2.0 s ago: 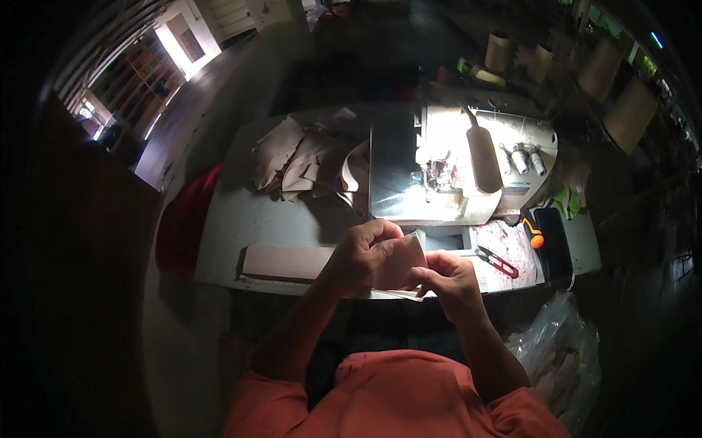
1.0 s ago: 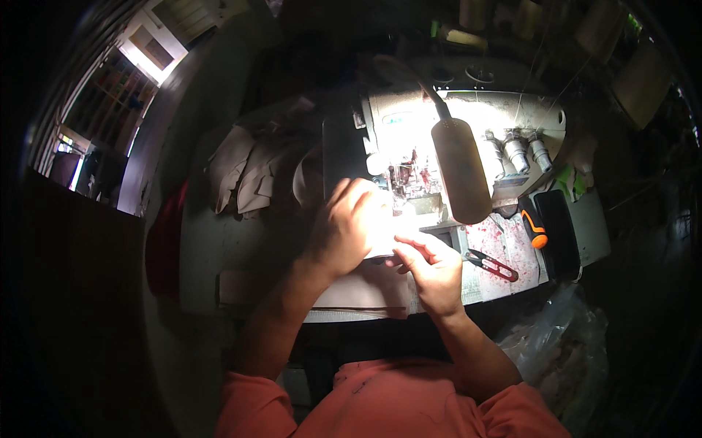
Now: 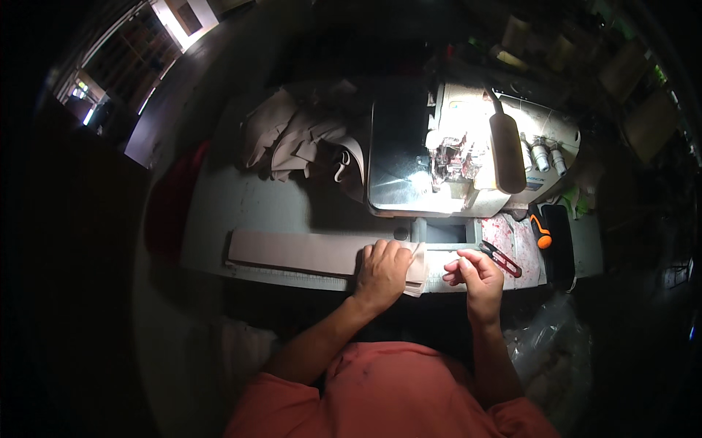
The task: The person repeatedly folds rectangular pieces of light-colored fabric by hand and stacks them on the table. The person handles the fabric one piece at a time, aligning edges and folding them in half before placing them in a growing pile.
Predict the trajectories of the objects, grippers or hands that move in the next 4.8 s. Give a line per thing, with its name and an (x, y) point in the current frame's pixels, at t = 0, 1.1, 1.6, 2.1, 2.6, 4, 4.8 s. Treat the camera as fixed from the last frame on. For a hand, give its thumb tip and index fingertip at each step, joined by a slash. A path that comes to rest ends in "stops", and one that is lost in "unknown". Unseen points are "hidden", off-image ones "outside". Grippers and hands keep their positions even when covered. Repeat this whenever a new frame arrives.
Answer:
beige fabric strip: (320, 253) (407, 263) (409, 252) (417, 210) (404, 181) (342, 155) (342, 155)
beige fabric strip: hidden (297, 250) (297, 250) (297, 250) (297, 250) (319, 250) (324, 241)
thin metal tweezers: (452, 257) hidden hidden hidden hidden (433, 251) hidden
left hand: (409, 263)/(404, 260) (420, 283)/(401, 217) (411, 227)/(406, 227) (413, 204)/(419, 189) (414, 197)/(420, 185) (411, 259)/(407, 257) (229, 232)/(241, 212)
right hand: (463, 262)/(457, 253) (416, 271)/(406, 259) (425, 259)/(421, 253) (427, 235)/(433, 219) (431, 221)/(425, 211) (442, 253)/(438, 248) (432, 246)/(424, 243)

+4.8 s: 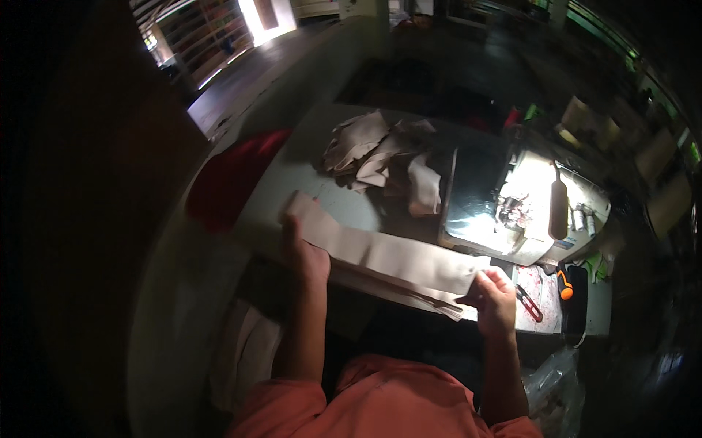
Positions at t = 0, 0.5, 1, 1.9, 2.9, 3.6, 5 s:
beige fabric strip: (386, 254) (456, 283) (463, 262) (451, 228) (404, 193) stops
beige fabric strip: hidden (366, 254) (366, 254) (366, 254) (366, 254) (396, 261) (468, 271)
left hand: (301, 222)/(315, 208) (470, 278)/(466, 251) (477, 239)/(473, 238) (470, 237)/(479, 227) (436, 239)/(436, 229) (419, 296)/(427, 298) (476, 250)/(468, 247)
right hand: (481, 275)/(474, 272) (473, 288)/(467, 281) (482, 273)/(477, 272) (482, 256)/(478, 246) (615, 394)/(627, 346) (473, 275)/(468, 276) (476, 281)/(470, 279)

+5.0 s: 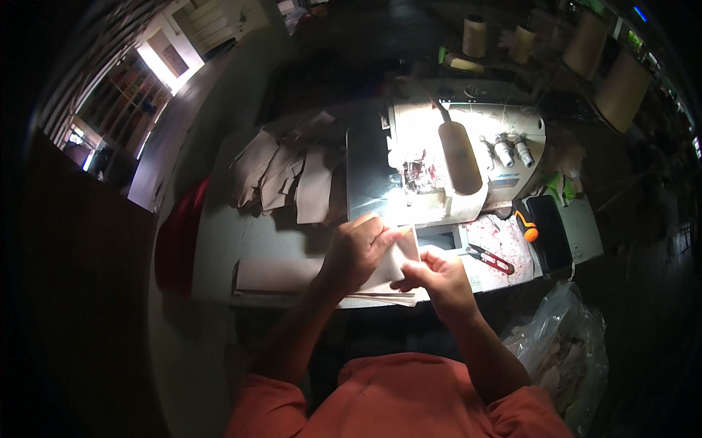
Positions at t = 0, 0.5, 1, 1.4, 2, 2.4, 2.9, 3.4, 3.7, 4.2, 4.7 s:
beige fabric strip: (396, 257) (401, 224) (384, 208) (369, 165) (321, 179) stops
beige fabric strip: (291, 275) (291, 275) (291, 275) (291, 275) (314, 275) (314, 274) (315, 276) (394, 275) (394, 273) (399, 225) (393, 221)
left hand: (395, 234)/(386, 233) (390, 215)/(396, 207) (387, 224)/(391, 213) (376, 178)/(374, 161) (398, 279)/(395, 274) (391, 268)/(389, 269) (225, 271)/(236, 254) (394, 288)/(378, 243) (388, 258)/(386, 260) (399, 216)/(398, 209) (394, 209)/(394, 200)
right hand: (406, 266)/(402, 265) (408, 246)/(416, 230) (408, 236)/(402, 226) (442, 260)/(434, 253) (454, 268)/(446, 262) (433, 262)/(427, 258) (420, 256)/(413, 263) (401, 285)/(392, 276) (404, 287)/(397, 280) (407, 247)/(411, 231) (409, 235)/(403, 226)

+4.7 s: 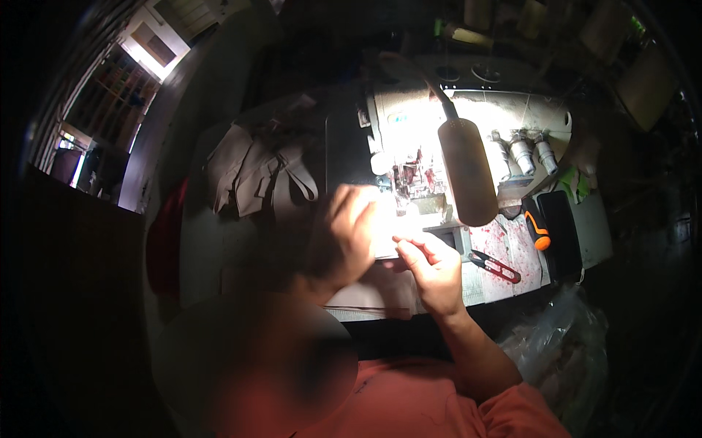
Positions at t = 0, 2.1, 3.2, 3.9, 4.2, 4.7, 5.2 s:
beige fabric strip: (384, 224) (299, 175) (299, 175) (299, 175) hidden hidden hidden
beige fabric strip: (269, 283) (345, 297) (391, 238) (372, 199) (347, 171) (300, 174) (300, 174)
beige fabric strip: hidden (350, 295) (350, 295) (350, 295) (350, 295) (299, 289) (288, 291)
thin metal tweezers: hidden hidden hidden hidden (423, 268) (442, 280) hidden
left hand: (383, 218)/(383, 208) (319, 303)/(298, 275) (386, 232)/(387, 223) (377, 208)/(382, 194) (349, 165)/(350, 154) (398, 286)/(391, 283) (368, 288)/(370, 288)
right hand: (402, 248)/(395, 236) (389, 284)/(379, 284) (403, 262)/(407, 243) (409, 251)/(401, 239) (443, 272)/(435, 262) (452, 282)/(445, 274) (391, 282)/(390, 281)

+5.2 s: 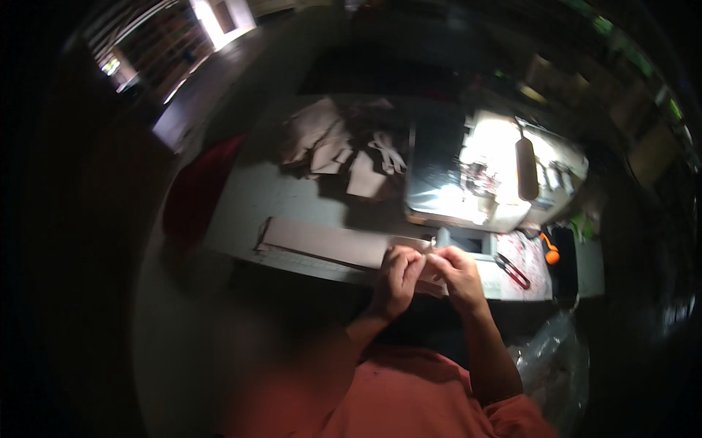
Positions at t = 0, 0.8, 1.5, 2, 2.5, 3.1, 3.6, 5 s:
beige fabric strip: (346, 244) (441, 253) (444, 251) (450, 214) (443, 213) (428, 178) (386, 148) (386, 148)
beige fabric strip: hidden (412, 257) (412, 257) (412, 257) (412, 257) (412, 257) (412, 257) (443, 267)
left hand: (415, 260)/(415, 261) (445, 280)/(430, 223) (439, 235)/(438, 233) (457, 205)/(453, 199) (449, 206)/(449, 198) (432, 185)/(436, 174) (389, 136)/(392, 125) (448, 291)/(441, 243)
right hand: (436, 258)/(433, 260) (448, 261)/(438, 255) (451, 261)/(448, 256) (459, 237)/(451, 238) (457, 232)/(452, 222) (467, 255)/(460, 245) (486, 267)/(478, 259) (454, 263)/(444, 259)

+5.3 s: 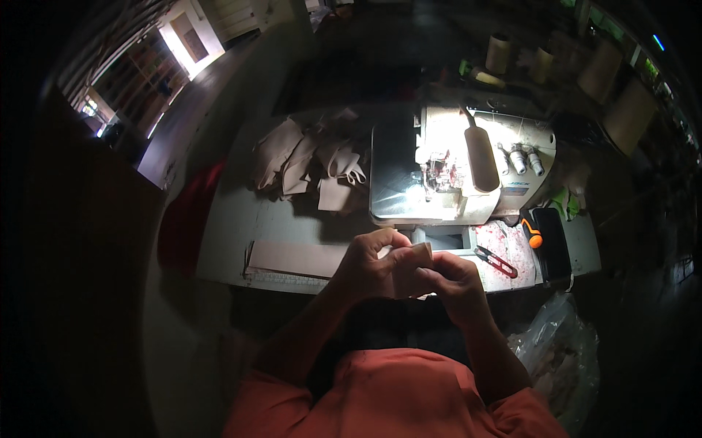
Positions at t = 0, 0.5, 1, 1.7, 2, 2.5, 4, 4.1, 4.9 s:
beige fabric strip: (408, 268) (415, 220) (410, 212) (378, 155) (343, 157) stops
beige fabric strip: (305, 258) (305, 258) (305, 258) (305, 258) (305, 258) (324, 261) (342, 261) (338, 261) (409, 253)
left hand: (411, 253)/(407, 247) (417, 213)/(417, 206) (414, 201)/(417, 193) (385, 155)/(393, 144) (321, 146)/(324, 130) (409, 261)/(409, 256) (394, 273)/(385, 240) (417, 278)/(406, 240) (415, 228)/(407, 229)
right hand: (421, 273)/(415, 267) (422, 238)/(423, 233) (423, 230)/(420, 220) (468, 266)/(461, 255) outside/(621, 389) unknown

